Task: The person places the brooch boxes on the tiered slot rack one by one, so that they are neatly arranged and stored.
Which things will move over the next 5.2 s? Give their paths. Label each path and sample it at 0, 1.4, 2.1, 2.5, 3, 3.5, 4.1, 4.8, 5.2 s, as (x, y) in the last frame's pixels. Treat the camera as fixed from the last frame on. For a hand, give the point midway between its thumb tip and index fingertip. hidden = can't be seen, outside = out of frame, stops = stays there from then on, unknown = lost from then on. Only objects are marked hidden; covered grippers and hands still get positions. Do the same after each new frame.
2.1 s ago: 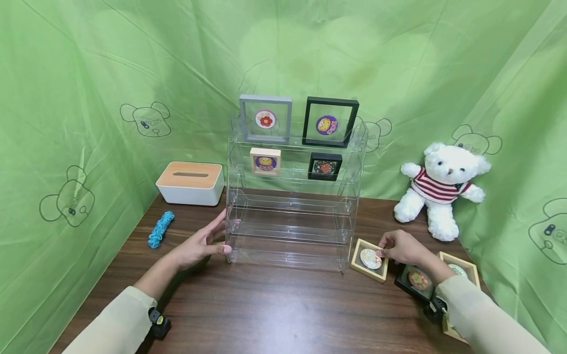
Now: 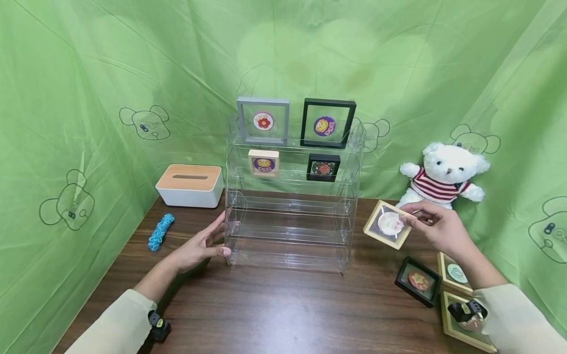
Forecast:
beige box with white brooch: (389, 224) (330, 178) (322, 190) (322, 195) stops
right hand: (405, 217) (343, 168) (330, 183) (329, 187) (327, 190) (346, 182) (387, 199) (400, 243) (404, 267)

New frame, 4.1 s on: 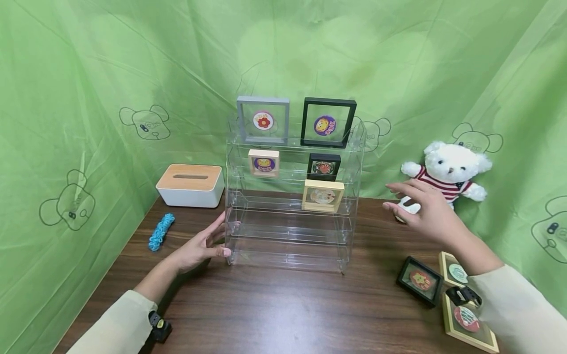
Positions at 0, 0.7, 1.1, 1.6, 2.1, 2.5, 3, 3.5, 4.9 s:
black box with red and yellow brooch: (420, 280) (420, 280) (420, 280) (411, 279) (408, 276) (406, 275) (395, 260) (390, 244) (301, 191)
right hand: (388, 199) (401, 243) (405, 267) (402, 267) (404, 264) (404, 262) (401, 249) (401, 234) (312, 180)

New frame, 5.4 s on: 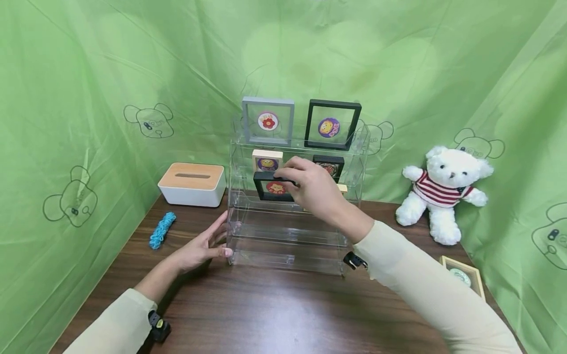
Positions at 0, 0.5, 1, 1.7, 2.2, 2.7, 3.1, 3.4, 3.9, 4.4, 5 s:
beige box with pale green brooch: (462, 278) (462, 278) (462, 278) (462, 278) (462, 278) (462, 278) (462, 278) (462, 278) (462, 278) (465, 279) (444, 272)
right hand: (276, 179) (269, 187) (269, 187) (290, 183) (335, 180) (379, 189) (412, 210) (425, 226) (443, 254) (448, 268) (437, 262)

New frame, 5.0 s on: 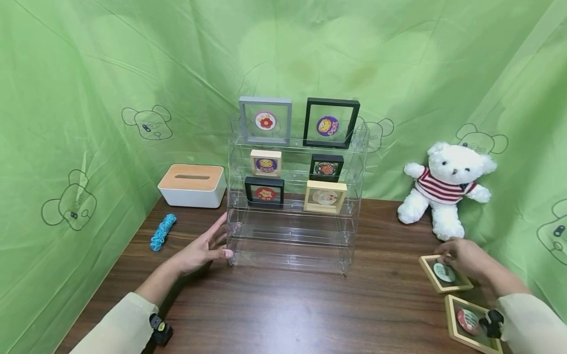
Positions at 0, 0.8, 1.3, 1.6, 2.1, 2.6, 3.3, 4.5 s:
beige box with pale green brooch: (446, 272) (436, 267) (432, 265) (425, 258) (414, 238) (397, 226) (344, 214) (318, 229)
right hand: (440, 260) (444, 257) (443, 258) (438, 251) (430, 229) (416, 219) (359, 209) (325, 225)

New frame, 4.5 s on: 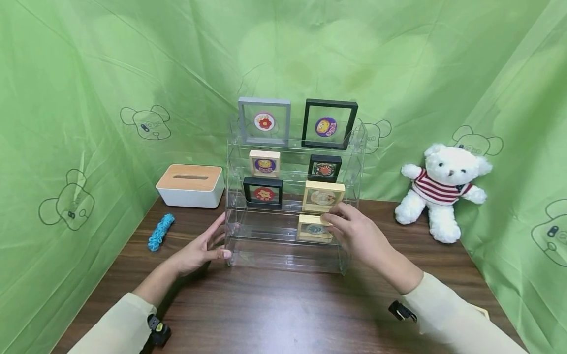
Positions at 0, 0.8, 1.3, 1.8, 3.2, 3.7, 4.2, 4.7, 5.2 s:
beige box with red striped brooch: (482, 314) (482, 314) (482, 314) (482, 314) (468, 321) (452, 311) (437, 302) (423, 294) (412, 273)
right hand: (323, 225) (343, 223) (376, 231) (402, 259) (443, 308) unknown

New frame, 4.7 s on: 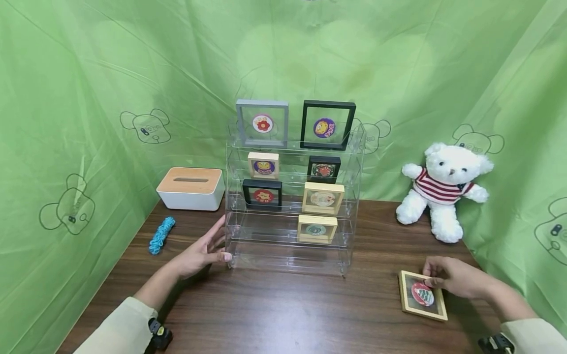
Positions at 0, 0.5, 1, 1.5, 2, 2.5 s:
beige box with red striped brooch: (423, 295) (410, 272) (393, 247) (350, 226) (292, 214) (263, 223)
right hand: (430, 284) (421, 263) (410, 241) (367, 220) (305, 207) (270, 218)

